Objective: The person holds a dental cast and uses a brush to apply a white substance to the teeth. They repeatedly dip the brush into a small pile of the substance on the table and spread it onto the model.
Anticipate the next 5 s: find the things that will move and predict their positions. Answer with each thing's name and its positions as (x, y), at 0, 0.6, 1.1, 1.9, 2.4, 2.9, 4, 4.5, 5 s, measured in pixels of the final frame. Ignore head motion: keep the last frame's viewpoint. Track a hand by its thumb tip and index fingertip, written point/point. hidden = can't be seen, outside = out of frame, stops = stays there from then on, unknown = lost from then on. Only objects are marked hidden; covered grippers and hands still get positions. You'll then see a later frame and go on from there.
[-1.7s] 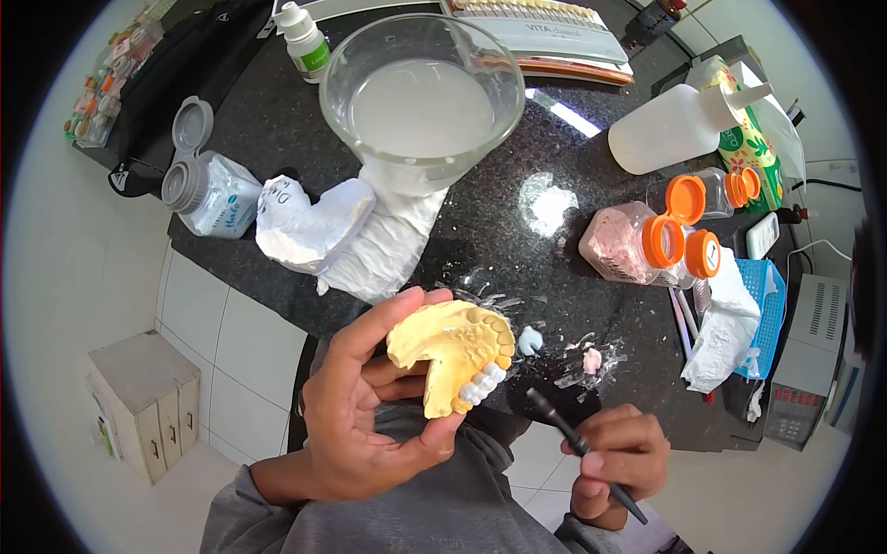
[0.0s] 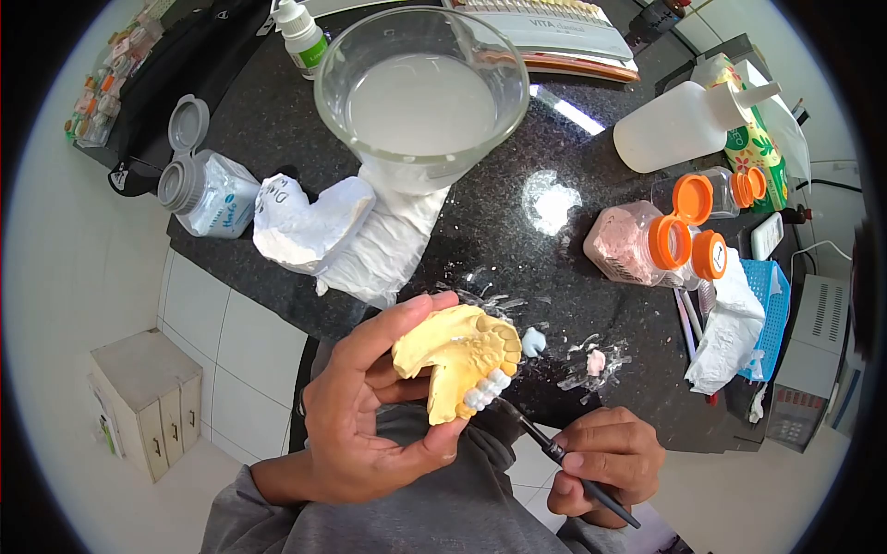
black-handled brush: (568, 461) (617, 429) (611, 425) (567, 464) stops
right hand: (545, 464)/(566, 455) (598, 422)/(615, 403) (582, 413)/(600, 395) (548, 467)/(567, 462) (546, 467)/(567, 458) stops

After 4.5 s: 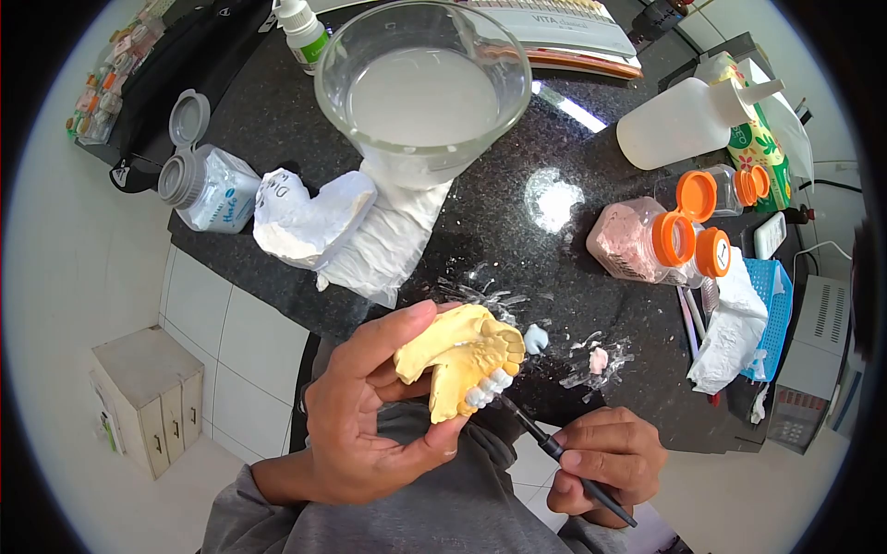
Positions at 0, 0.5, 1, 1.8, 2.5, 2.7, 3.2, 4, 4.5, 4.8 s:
yellow dental cast with white teeth: (463, 356) (460, 355) (461, 355) (459, 356) (458, 381) (450, 386) (443, 374) (447, 370) stops
black-handled brush: (570, 461) (569, 461) (569, 463) (569, 458) (632, 437) (625, 431) (620, 427) (568, 477) (555, 470) (556, 470)
left hand: (463, 416)/(417, 303) (464, 420)/(412, 300) (463, 418)/(408, 299) (462, 421)/(410, 301) (448, 451)/(424, 316) (432, 458)/(427, 318) (420, 442)/(423, 314) (438, 443)/(421, 309) stops
right hand: (548, 463)/(564, 456) (547, 465)/(562, 456) (546, 466)/(562, 457) (546, 463)/(566, 452) (607, 417)/(614, 399) (610, 411)/(621, 397) (602, 408)/(613, 399) (545, 480)/(576, 475) (527, 473)/(562, 469) (529, 472)/(563, 469)

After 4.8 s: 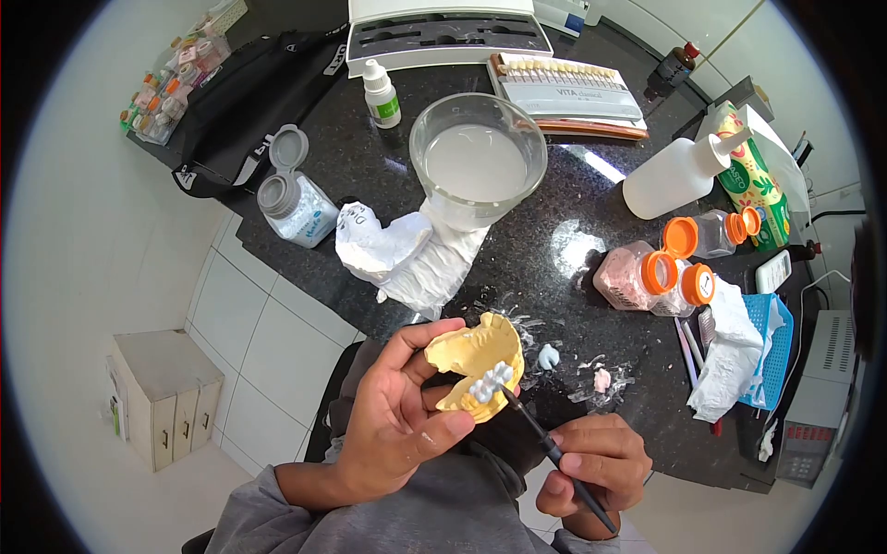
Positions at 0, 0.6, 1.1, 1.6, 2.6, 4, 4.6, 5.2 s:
black-handled brush: (561, 458) (557, 459) (588, 451) (574, 451) (574, 451) (595, 455) (614, 437) (613, 439)
left hand: (471, 415)/(457, 327) (473, 416)/(457, 326) (475, 411)/(435, 310) (473, 400)/(428, 310) (475, 401)/(430, 314) (480, 414)/(430, 304) (443, 395)/(449, 314) (446, 395)/(441, 309)
right hand: (538, 463)/(567, 455) (538, 464)/(565, 456) (560, 468)/(587, 457) (562, 455)/(572, 445) (557, 454)/(569, 442) (578, 465)/(599, 447) (600, 417)/(612, 407) (589, 418)/(605, 409)

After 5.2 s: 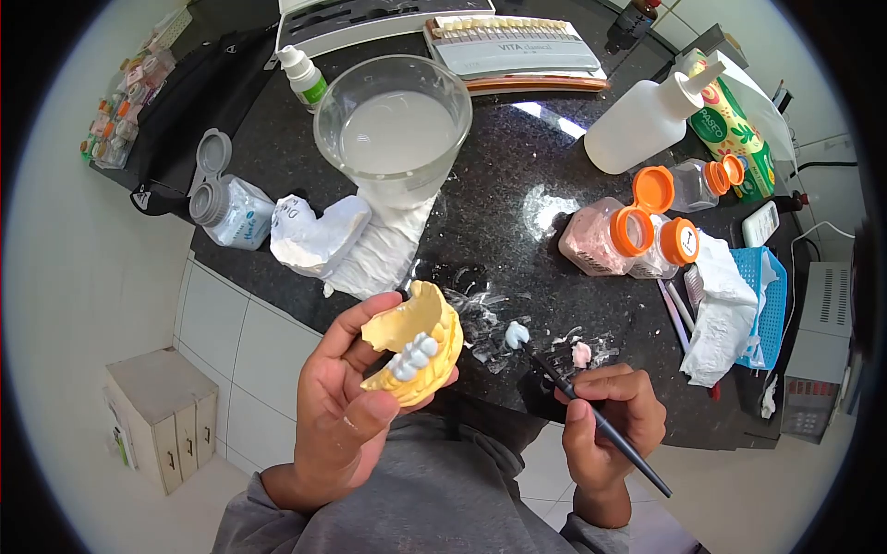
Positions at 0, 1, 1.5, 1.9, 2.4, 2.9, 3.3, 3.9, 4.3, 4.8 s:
yellow dental cast with white teeth: (416, 343) (424, 341) (425, 341) (423, 341) (431, 331) (432, 310) stops
black-handled brush: (597, 420) (521, 447) (521, 445) (519, 445) (581, 421) (549, 431) stops
left hand: (389, 394)/(390, 296) (405, 393)/(395, 297) (408, 397)/(396, 298) (407, 396)/(396, 298) (428, 389)/(388, 272) (429, 366)/(397, 252) unknown
right hand: (569, 398)/(586, 387) (501, 451)/(526, 447) (503, 448)/(523, 443) (502, 446)/(522, 441) (548, 446)/(582, 427) (527, 435)/(546, 422) (527, 432)/(540, 417) (528, 427)/(546, 416) stops

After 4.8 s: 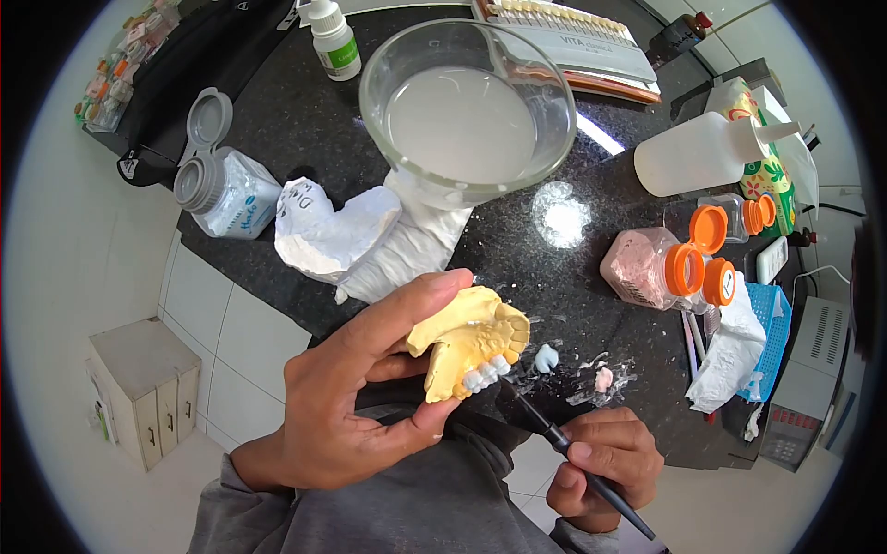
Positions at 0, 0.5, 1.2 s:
yellow dental cast with white teeth: (471, 339) (480, 376) (502, 440)
black-handled brush: (577, 458) (635, 455) (661, 507)
left hand: (456, 394)/(441, 274) (461, 446)/(441, 296) (471, 496)/(504, 383)
right hand: (549, 453)/(575, 446) (612, 464)/(637, 446) (654, 498)/(655, 470)

